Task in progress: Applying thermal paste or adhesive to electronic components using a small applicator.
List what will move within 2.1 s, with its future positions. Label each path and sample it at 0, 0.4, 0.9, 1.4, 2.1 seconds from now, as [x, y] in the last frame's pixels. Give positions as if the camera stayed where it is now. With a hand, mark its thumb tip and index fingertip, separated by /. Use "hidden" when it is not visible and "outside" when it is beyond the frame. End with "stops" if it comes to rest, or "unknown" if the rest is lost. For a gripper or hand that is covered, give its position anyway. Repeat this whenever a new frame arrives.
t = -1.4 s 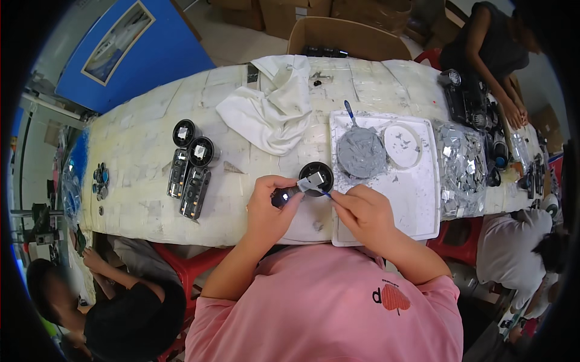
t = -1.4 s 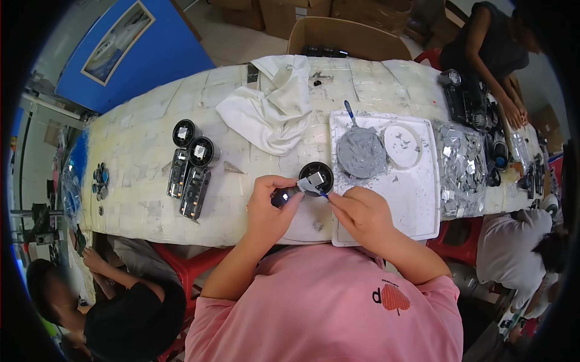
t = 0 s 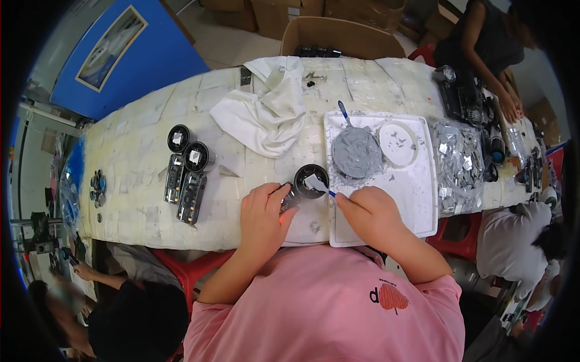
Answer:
black handheld fan housing with round head: [297, 190] [220, 181] [198, 172] [209, 179] [209, 179]
blue-handled paste applicator: [325, 189] [374, 179] stops
black handheld fan housing with round head: hidden hidden [473, 97] [360, 198] [261, 212]
left hand: [292, 212]/[285, 186] [225, 193]/[208, 180] [202, 181]/[177, 169] [328, 236]/[330, 173] [238, 197]/[270, 186]
right hand: [347, 206]/[342, 198] [406, 168]/[413, 144] [465, 112]/[481, 104] [391, 211]/[386, 198] [453, 171]/[458, 167]

